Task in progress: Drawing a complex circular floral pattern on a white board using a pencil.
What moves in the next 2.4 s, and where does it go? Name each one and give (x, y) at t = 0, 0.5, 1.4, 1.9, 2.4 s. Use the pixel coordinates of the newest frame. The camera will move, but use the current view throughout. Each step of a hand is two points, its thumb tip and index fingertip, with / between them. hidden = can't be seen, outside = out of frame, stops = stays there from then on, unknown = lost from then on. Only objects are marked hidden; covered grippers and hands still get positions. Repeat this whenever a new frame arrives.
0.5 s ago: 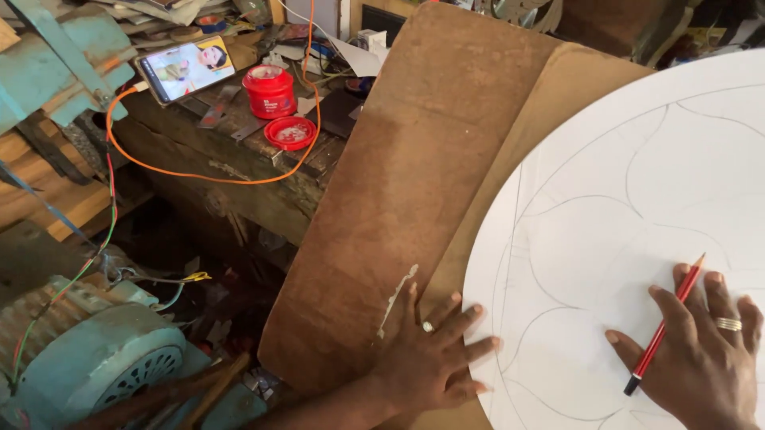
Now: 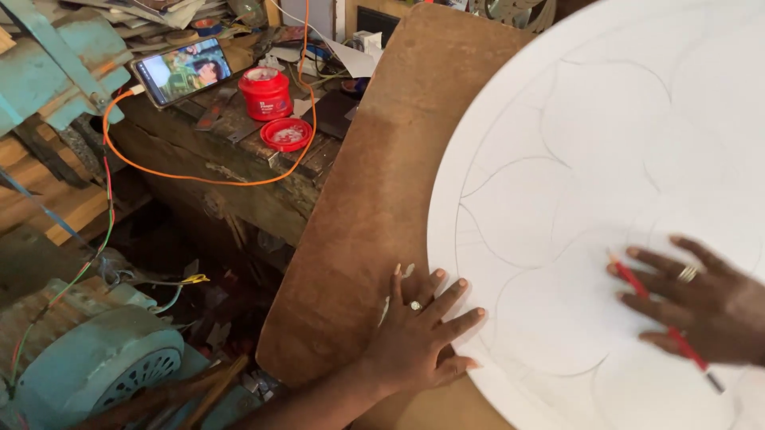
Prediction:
round white board with floral pattern: (622, 203) (602, 184) (637, 223) (607, 217) (587, 189)
red pencil: (666, 322) (647, 351) (618, 396) (633, 388) (601, 365)
left hand: (473, 369)/(481, 314) (491, 365)/(495, 320) (496, 369)/(505, 319) (503, 367)/(507, 315) (507, 373)/(513, 317)

